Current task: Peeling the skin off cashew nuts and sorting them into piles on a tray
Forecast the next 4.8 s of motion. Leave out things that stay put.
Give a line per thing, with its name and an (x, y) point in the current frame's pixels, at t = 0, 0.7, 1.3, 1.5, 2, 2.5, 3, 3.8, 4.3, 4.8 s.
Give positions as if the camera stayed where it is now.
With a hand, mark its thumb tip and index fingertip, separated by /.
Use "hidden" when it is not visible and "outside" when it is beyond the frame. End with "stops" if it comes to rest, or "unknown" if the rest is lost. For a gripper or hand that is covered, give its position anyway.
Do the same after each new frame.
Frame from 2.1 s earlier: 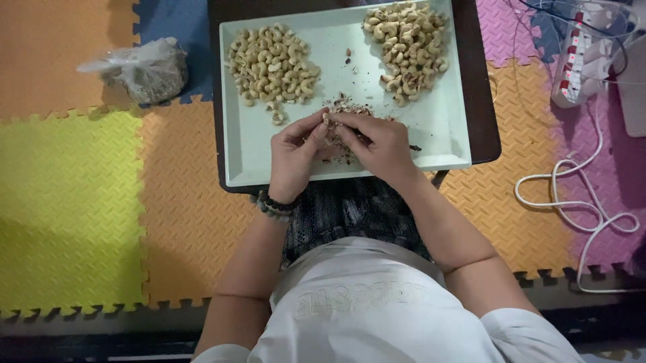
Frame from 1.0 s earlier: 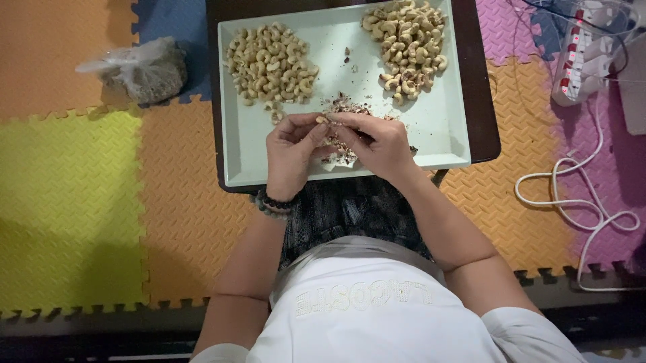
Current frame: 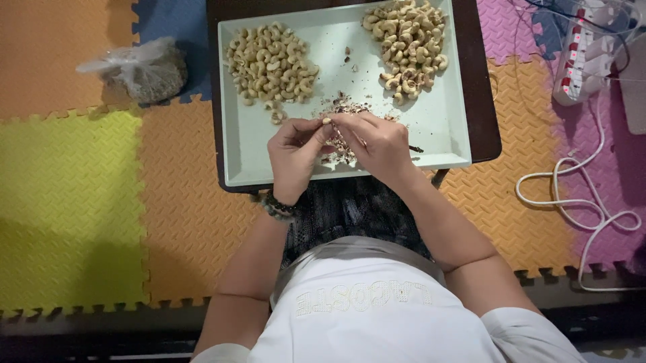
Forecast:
left hand: (327, 127)/(319, 127) (320, 122)/(323, 116) (324, 127)/(321, 113) (324, 125)/(324, 111) (324, 127)/(324, 112) (323, 124)/(326, 116) (324, 119)/(326, 106) (322, 119)/(327, 105) (319, 120)/(322, 104) (323, 120)/(329, 105)

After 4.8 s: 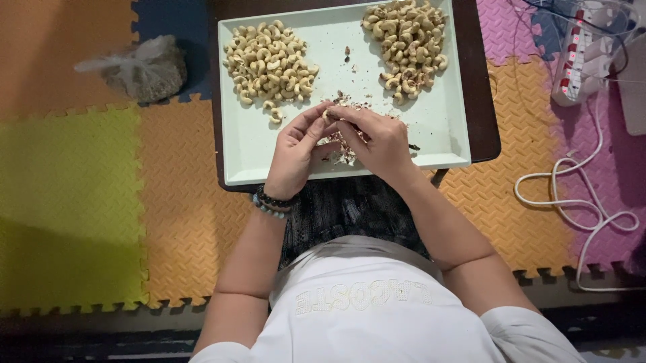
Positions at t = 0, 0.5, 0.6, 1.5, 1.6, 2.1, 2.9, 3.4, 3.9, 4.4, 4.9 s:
small black-handled knife: (371, 134) (369, 135) (369, 135) (372, 135) (373, 134) (377, 134) (400, 142) (404, 135) (390, 119) (383, 123) (384, 124)
cashew nut with reddish skin patches: (386, 76) (386, 76) (386, 76) (386, 76) (386, 76) (386, 76) (386, 76) (386, 76) (350, 112) (343, 116) (343, 119)
left hand: (324, 119)/(330, 103) (327, 122)/(333, 104) (327, 122)/(332, 104) (329, 127)/(323, 103) (328, 127)/(322, 104) (330, 127)/(325, 104) (315, 66)/(319, 63) (376, 74)/(386, 56) (344, 111)/(346, 104) (345, 123)/(343, 109) (332, 118)/(339, 111)
right hand: (337, 120)/(329, 108) (336, 122)/(329, 107) (336, 122)/(329, 112) (341, 119)/(332, 110) (341, 121)/(333, 111) (344, 123)/(332, 113) (365, 129)/(357, 123) (370, 126)/(366, 116) (355, 110)/(363, 81) (350, 115)/(355, 83) (348, 117)/(351, 86)

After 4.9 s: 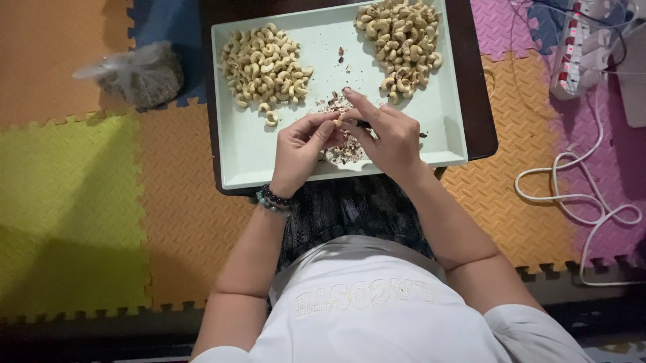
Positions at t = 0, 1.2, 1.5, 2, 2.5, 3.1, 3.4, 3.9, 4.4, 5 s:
small black-handled knife: (380, 126) (368, 133) (370, 134) (369, 136) (369, 135) (368, 136) (369, 136) (378, 129) (370, 137) (370, 137)
cashew nut with reddish skin patches: (338, 122) (324, 109) (324, 110) (324, 113) (329, 116) (327, 114) (328, 119) (336, 125) (326, 116) (325, 113)
left hand: (329, 121)/(335, 114) (323, 116)/(320, 102) (327, 120)/(321, 105) (329, 121)/(322, 108) (330, 125)/(325, 110) (325, 123)/(324, 111) (327, 125)/(326, 112) (331, 132)/(334, 120) (324, 123)/(326, 104) (326, 123)/(320, 106)
right hand: (344, 120)/(346, 89) (337, 123)/(327, 104) (337, 120)/(327, 104) (337, 119)/(328, 108) (340, 117)/(334, 114) (340, 123)/(331, 108) (339, 121)/(330, 110) (351, 113)/(344, 107) (340, 124)/(330, 112) (340, 121)/(331, 113)

